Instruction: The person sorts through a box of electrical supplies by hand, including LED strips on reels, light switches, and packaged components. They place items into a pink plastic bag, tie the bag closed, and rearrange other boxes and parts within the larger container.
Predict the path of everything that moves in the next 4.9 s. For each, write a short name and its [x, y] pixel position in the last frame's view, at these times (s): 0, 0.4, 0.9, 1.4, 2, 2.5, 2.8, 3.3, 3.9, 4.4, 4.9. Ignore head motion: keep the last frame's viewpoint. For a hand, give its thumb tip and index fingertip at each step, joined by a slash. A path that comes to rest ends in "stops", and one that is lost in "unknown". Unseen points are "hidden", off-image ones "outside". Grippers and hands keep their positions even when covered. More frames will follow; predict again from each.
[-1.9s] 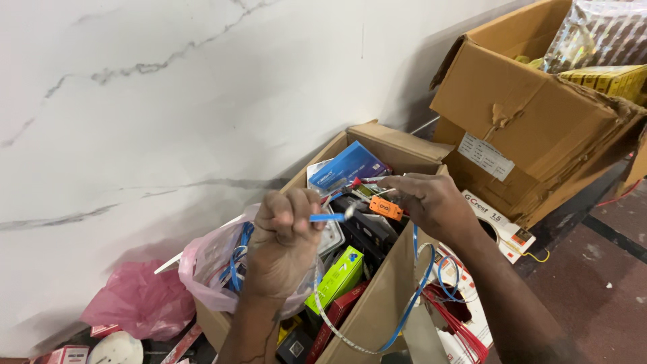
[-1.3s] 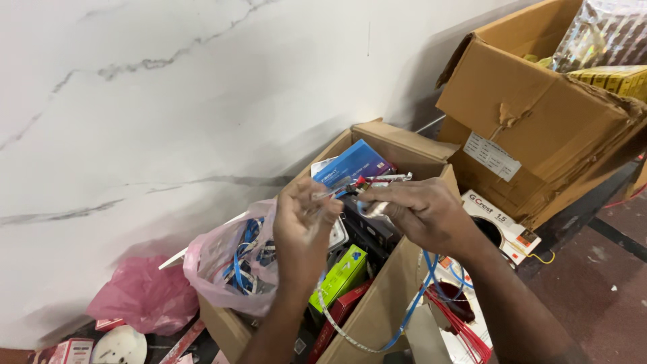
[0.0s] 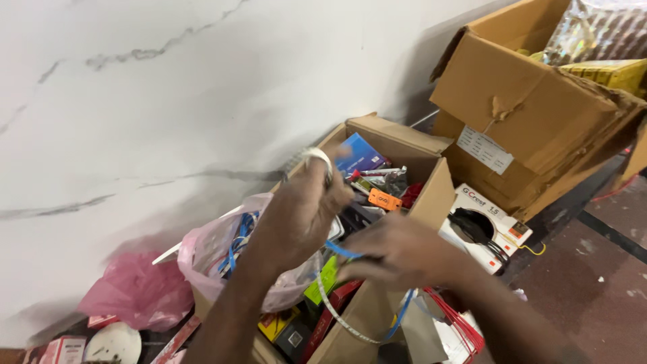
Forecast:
blue and white LED strip: [339, 250] [326, 224] [312, 228] [325, 230] [365, 223] [355, 231] [320, 140] [337, 173] [315, 155] [328, 175] [355, 219]
left hand: [349, 193]/[334, 191] [317, 181]/[303, 131] [320, 184]/[338, 197] [338, 175]/[337, 187] [356, 196]/[381, 244] [353, 212]/[367, 254] [321, 159]/[353, 145] [358, 206]/[366, 219] [340, 168]/[353, 161] [354, 177]/[367, 184] [341, 190]/[379, 210]
right hand: [350, 273]/[349, 258] [345, 274]/[362, 257] [339, 270]/[343, 260] [341, 245]/[339, 239] [380, 197]/[380, 194] [387, 182]/[382, 174] [337, 253]/[345, 222] [335, 257]/[318, 213] [338, 264]/[357, 258] [354, 249]/[354, 237] [344, 244]/[354, 200]

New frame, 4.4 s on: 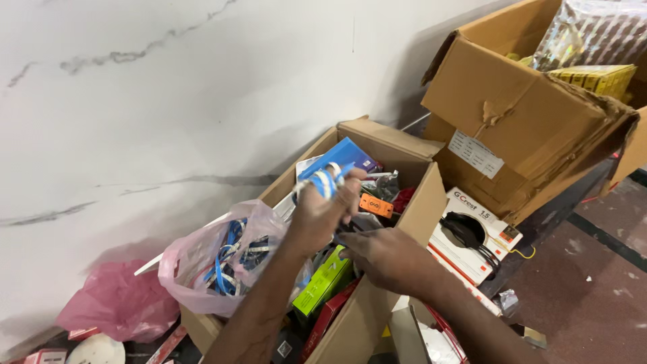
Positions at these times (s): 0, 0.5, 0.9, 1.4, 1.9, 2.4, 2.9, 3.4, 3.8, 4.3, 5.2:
blue and white LED strip: [326, 180] [353, 224] [345, 235] [345, 233] [339, 235] [348, 211] [322, 196] [309, 198] [240, 207] hidden hidden
pale pink plastic bag of LED strips: [228, 258] [228, 258] [228, 258] [228, 258] [228, 258] [228, 258] [228, 258] [228, 258] [228, 276] [251, 241] [280, 251]
left hand: [352, 183]/[364, 189] [338, 194]/[376, 214] [317, 192]/[374, 222] [338, 190]/[355, 237] [344, 195]/[351, 241] [349, 239]/[356, 191] [341, 208]/[341, 201] [297, 241]/[235, 196] [193, 264]/[199, 280] [210, 276]/[236, 229] [267, 249]/[258, 237]
right hand: [351, 254]/[351, 242] [341, 251]/[351, 205] [364, 235]/[339, 212] [358, 196]/[342, 213] [356, 195]/[343, 214] [381, 182]/[362, 190] [329, 187]/[332, 175] [306, 201]/[299, 202] [228, 235]/[213, 224] [230, 279]/[222, 260] [335, 225]/[322, 228]

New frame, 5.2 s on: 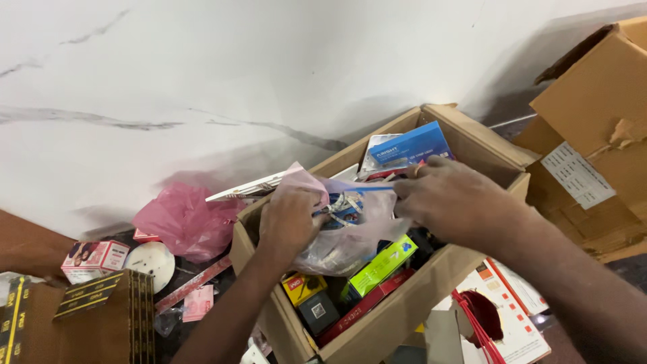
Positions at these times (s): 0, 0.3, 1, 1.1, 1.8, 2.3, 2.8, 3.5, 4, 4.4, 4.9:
pale pink plastic bag of LED strips: [342, 222] [329, 223] [312, 234] [320, 231] [302, 228] [305, 237] [318, 241] [348, 230] [397, 181] [422, 194] [413, 187]
left hand: [327, 216]/[320, 201] [322, 202]/[318, 188] [271, 197]/[205, 214] [253, 219]/[210, 217] [314, 153]/[292, 167] [313, 158]/[292, 173] [342, 177]/[328, 195] [320, 194]/[299, 213] [415, 126]/[398, 142] [405, 172]/[390, 139] [426, 221]/[447, 191]
right hand: [415, 214]/[398, 212] [406, 179]/[386, 174] [443, 206]/[432, 190] [438, 214]/[422, 197] [351, 221]/[344, 193] [369, 284]/[352, 279] [357, 213]/[358, 216] [417, 260]/[414, 256] [491, 92]/[478, 103] [510, 222]/[507, 233] [467, 278]/[434, 270]

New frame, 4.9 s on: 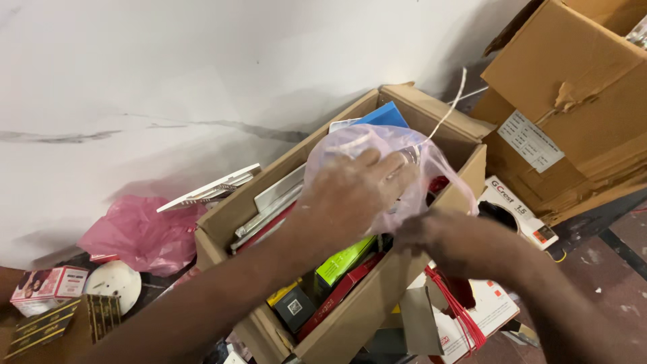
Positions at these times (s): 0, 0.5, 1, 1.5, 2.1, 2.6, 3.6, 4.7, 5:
pale pink plastic bag of LED strips: [374, 170] [370, 168] [374, 171] [382, 161] [375, 162] [382, 148] [364, 158] [368, 165] [363, 168]
left hand: [381, 204]/[399, 171] [383, 242]/[351, 235] [381, 199]/[383, 195] [370, 175]/[367, 164] [366, 181]/[359, 171] [363, 181]/[376, 155] [345, 195]/[352, 183] [350, 179]/[351, 172] [347, 174]/[347, 167]
right hand: [429, 255]/[398, 252] [396, 233]/[386, 214] [417, 258]/[408, 245] [421, 226]/[406, 213] [393, 213]/[398, 203] [410, 173]/[410, 165] [393, 190]/[393, 180] [390, 188]/[390, 168] [394, 209]/[384, 197]

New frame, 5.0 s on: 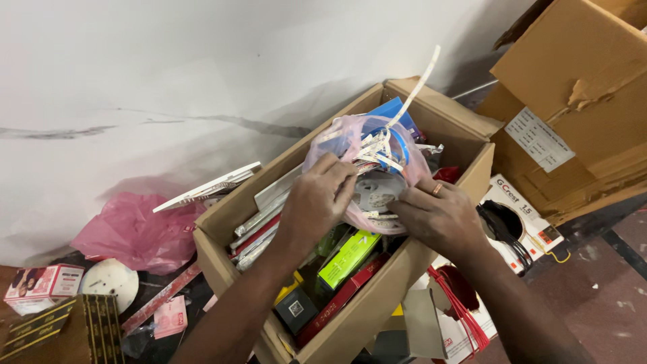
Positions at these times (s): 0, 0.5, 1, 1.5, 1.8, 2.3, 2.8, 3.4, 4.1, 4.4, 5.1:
pale pink plastic bag of LED strips: [370, 174] [368, 174] [368, 173] [370, 175] [365, 175] [366, 177] [356, 176] [369, 181] [369, 185] [365, 183] [374, 198]
white LED strip reel: [378, 190] [378, 190] [378, 190] [372, 189] [368, 188] [394, 183] [408, 175] [539, 207] [498, 236] [543, 289] [543, 289]
left hand: [354, 180]/[354, 172] [352, 180]/[354, 171] [346, 182]/[346, 163] [340, 187]/[333, 187] [346, 185]/[329, 188] [344, 182]/[329, 180] [343, 185]/[330, 183] [343, 185]/[328, 184] [345, 190]/[328, 190] [342, 191]/[327, 189] [281, 168]/[242, 175]
right hand: [402, 217]/[392, 204] [399, 211]/[390, 203] [384, 194]/[377, 163] [378, 188]/[375, 180] [392, 194]/[377, 186] [446, 176]/[455, 168] [454, 166]/[447, 154] [577, 233]/[571, 229] [520, 219]/[537, 215] [423, 211]/[427, 183] [529, 160]/[508, 96]

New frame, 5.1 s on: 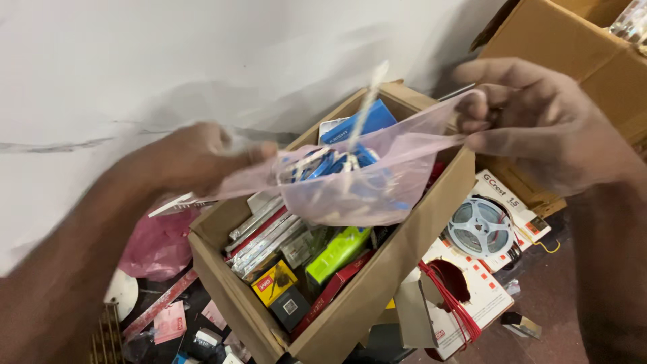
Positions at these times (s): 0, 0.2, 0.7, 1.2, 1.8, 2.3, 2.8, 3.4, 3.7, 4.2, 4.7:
pale pink plastic bag of LED strips: [354, 182] [343, 197] [327, 195] [337, 194] [334, 198] [352, 189] [326, 190] [305, 199] [316, 182] [326, 187] [342, 181]
left hand: [269, 161]/[235, 171] [294, 195]/[262, 220] [314, 138]/[299, 164] [329, 125]/[339, 146] [295, 168]/[251, 201] [336, 172]/[311, 190] [300, 185]/[289, 170] [257, 181]/[244, 198] [298, 103]/[309, 117] [305, 146]/[304, 126] [306, 126]/[299, 125]
right hand: [484, 137]/[462, 82] [430, 136]/[416, 121] [358, 130]/[394, 125] [318, 173]/[308, 167] [381, 219]/[358, 183] [323, 172]/[325, 166] [373, 149]/[368, 131] [378, 155]/[364, 156] [283, 130]/[280, 134] [315, 114]/[312, 123] [326, 114]/[323, 93]

